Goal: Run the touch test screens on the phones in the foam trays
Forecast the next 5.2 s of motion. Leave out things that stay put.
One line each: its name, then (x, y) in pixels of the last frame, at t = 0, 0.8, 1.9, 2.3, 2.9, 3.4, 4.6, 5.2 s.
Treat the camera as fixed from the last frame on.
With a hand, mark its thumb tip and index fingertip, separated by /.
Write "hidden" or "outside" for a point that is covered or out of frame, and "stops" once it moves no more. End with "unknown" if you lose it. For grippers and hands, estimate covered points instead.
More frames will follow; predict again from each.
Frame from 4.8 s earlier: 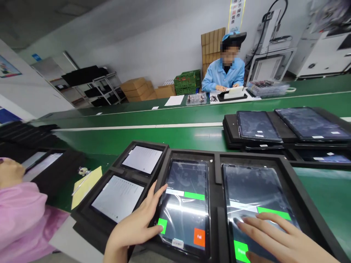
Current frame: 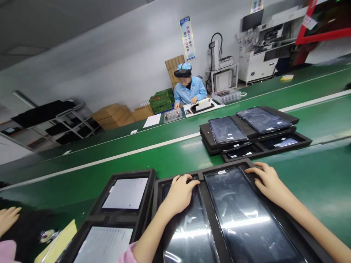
left hand: (188, 187)/(199, 182) (164, 232)/(167, 208) (161, 226)/(167, 213) (161, 224)/(166, 216) (173, 241)/(170, 209) (166, 233)/(165, 206) (163, 226)/(153, 205) (163, 228)/(152, 207)
right hand: (256, 178)/(245, 173) (251, 190)/(240, 185) (250, 199)/(243, 201) (247, 223)/(238, 222) (241, 250)/(225, 226) (242, 242)/(229, 222) (248, 225)/(234, 223) (243, 215)/(231, 208)

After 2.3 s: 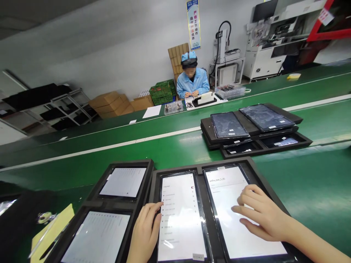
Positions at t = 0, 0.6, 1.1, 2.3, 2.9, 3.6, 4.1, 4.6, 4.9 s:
left hand: (158, 213)/(163, 206) (169, 229)/(167, 200) (163, 222)/(162, 196) (159, 215)/(150, 195) (159, 217)/(149, 196) (165, 233)/(160, 199) (185, 176)/(191, 167) (189, 179)/(196, 168) (187, 172)/(196, 167)
right hand: (243, 216)/(234, 214) (234, 240)/(220, 218) (236, 232)/(224, 214) (244, 218)/(230, 215) (239, 208)/(227, 201) (244, 202)/(231, 200) (241, 177)/(231, 177) (234, 167)/(228, 173) (236, 166)/(227, 168)

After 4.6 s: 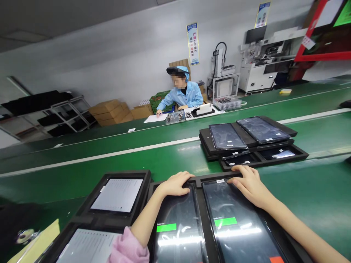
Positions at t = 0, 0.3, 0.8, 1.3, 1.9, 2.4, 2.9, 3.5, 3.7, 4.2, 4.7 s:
left hand: (188, 192)/(195, 180) (186, 184)/(196, 180) (186, 187)/(195, 177) (190, 181)/(194, 187) (189, 179)/(190, 185) (179, 186)/(187, 180) (189, 192)/(191, 183) (195, 203)/(193, 187) (197, 205)/(193, 184) (197, 201)/(195, 187) (196, 198)/(195, 187)
right hand: (234, 180)/(229, 186) (236, 180)/(227, 181) (240, 175)/(232, 184) (240, 171)/(240, 181) (233, 169)/(239, 177) (226, 174)/(234, 172) (229, 184)/(237, 176) (262, 197)/(251, 193) (267, 204)/(255, 200) (269, 204)/(256, 199) (267, 201)/(252, 191)

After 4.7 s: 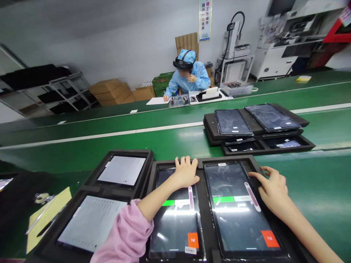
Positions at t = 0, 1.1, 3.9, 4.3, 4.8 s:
left hand: (195, 177)/(195, 168) (166, 187)/(176, 160) (215, 197)/(216, 195) (190, 178)/(197, 176) (189, 176)/(198, 170)
right hand: (263, 184)/(249, 175) (226, 226)/(218, 216) (296, 186)/(290, 174) (249, 179)/(238, 170) (251, 179)/(242, 169)

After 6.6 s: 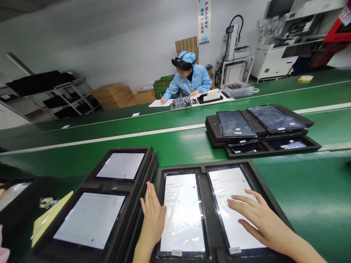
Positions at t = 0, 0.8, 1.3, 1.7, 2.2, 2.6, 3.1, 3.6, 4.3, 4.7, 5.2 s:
left hand: (161, 202)/(150, 185) (173, 209)/(152, 185) (161, 211)/(151, 186) (162, 213)/(161, 187) (162, 204)/(159, 185) (164, 201)/(158, 183) (176, 183)/(181, 173) (193, 182)/(194, 179) (187, 176)/(188, 176) (184, 174)/(185, 174) (189, 171)/(184, 170)
right hand: (241, 217)/(227, 208) (239, 240)/(225, 222) (249, 217)/(241, 212) (244, 228)/(236, 223) (243, 217)/(235, 210) (243, 214)/(234, 203) (247, 186)/(242, 183) (237, 179)/(232, 175) (240, 174)/(237, 175) (237, 164)/(238, 168) (225, 165)/(235, 159)

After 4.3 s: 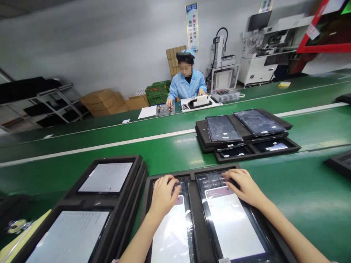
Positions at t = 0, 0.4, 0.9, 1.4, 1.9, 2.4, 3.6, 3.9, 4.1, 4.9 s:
left hand: (177, 186)/(178, 186) (174, 184)/(175, 184) (178, 180)/(174, 179) (176, 179)/(175, 181) (177, 176)/(174, 183) (188, 189)/(178, 183) (178, 218)/(183, 183) (182, 219)/(184, 182) (185, 213)/(189, 193) (187, 198)/(191, 194)
right hand: (229, 181)/(227, 182) (226, 170)/(228, 173) (215, 171)/(224, 165) (216, 172)/(225, 164) (229, 172)/(228, 172) (252, 197)/(240, 191) (242, 205)/(234, 211) (251, 193)/(244, 191) (252, 196)/(243, 192) (254, 196)/(242, 188)

